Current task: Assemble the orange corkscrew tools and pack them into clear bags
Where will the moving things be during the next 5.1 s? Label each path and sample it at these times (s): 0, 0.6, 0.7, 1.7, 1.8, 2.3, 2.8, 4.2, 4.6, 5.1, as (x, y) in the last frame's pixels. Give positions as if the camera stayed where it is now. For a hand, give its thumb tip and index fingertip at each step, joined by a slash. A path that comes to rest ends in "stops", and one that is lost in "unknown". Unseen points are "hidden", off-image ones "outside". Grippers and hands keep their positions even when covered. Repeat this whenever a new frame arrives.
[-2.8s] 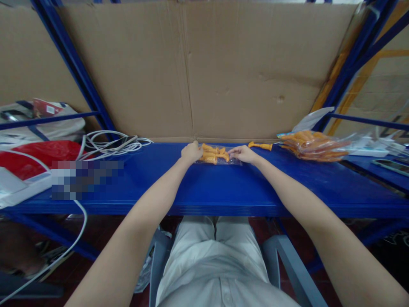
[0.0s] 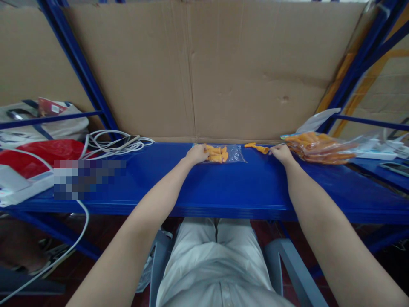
orange corkscrew tool: (258, 148) (247, 153) (247, 155) (240, 153) (237, 152) (231, 151) hidden hidden hidden hidden
left hand: (206, 153)/(206, 152) (206, 153)/(206, 152) (205, 152)/(206, 153) (202, 147)/(198, 148) (202, 146)/(198, 149) (207, 147)/(205, 150) (210, 147)/(208, 150) (209, 145)/(209, 149) (209, 147)/(209, 149) (209, 147)/(213, 147)
right hand: (270, 148)/(267, 153) (252, 147)/(246, 146) (249, 154)/(243, 150) (246, 153)/(245, 152) (243, 153)/(241, 153) (237, 153)/(235, 152) (231, 153)/(228, 151) (232, 156)/(230, 153) (232, 157)/(231, 155) (229, 158)/(229, 156)

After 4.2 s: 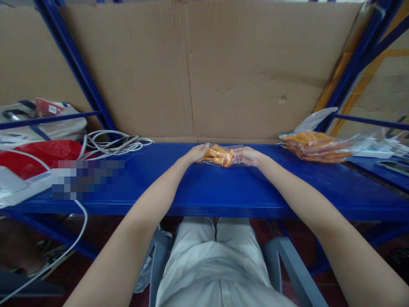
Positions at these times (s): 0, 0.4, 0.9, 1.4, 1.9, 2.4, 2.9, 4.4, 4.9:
left hand: (208, 145)/(208, 149) (208, 147)/(207, 149) (208, 147)/(211, 146) (209, 148)/(211, 149) (206, 147)/(207, 150) (199, 146)/(200, 149) (202, 148)/(201, 152) (206, 145)/(204, 150) (211, 152)/(207, 158)
right hand: (230, 155)/(228, 153) (231, 157)/(230, 154) (228, 157)/(228, 155) (232, 154)/(227, 154) (237, 142)/(234, 150) (222, 153)/(226, 156) (234, 149)/(233, 152) (238, 151)/(241, 159) (238, 154)/(239, 154)

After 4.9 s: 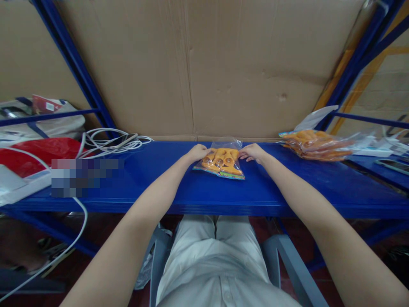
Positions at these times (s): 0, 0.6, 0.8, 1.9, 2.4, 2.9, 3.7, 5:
clear bag of orange tools: (221, 160) (220, 160) (220, 162) (222, 168) (221, 166) (221, 167) (220, 165) (223, 168)
left hand: (211, 150)/(207, 156) (207, 146)/(208, 148) (205, 146)/(206, 147) (212, 149)/(209, 150) (208, 150)/(208, 149) (206, 152)/(209, 149) (202, 150)/(205, 153) (209, 144)/(215, 148)
right hand: (238, 153)/(239, 152) (238, 149)/(237, 148) (234, 147)/(232, 148) (231, 150)/(234, 149) (233, 151)/(236, 149) (234, 153)/(234, 149) (238, 153)/(237, 156) (227, 153)/(227, 153)

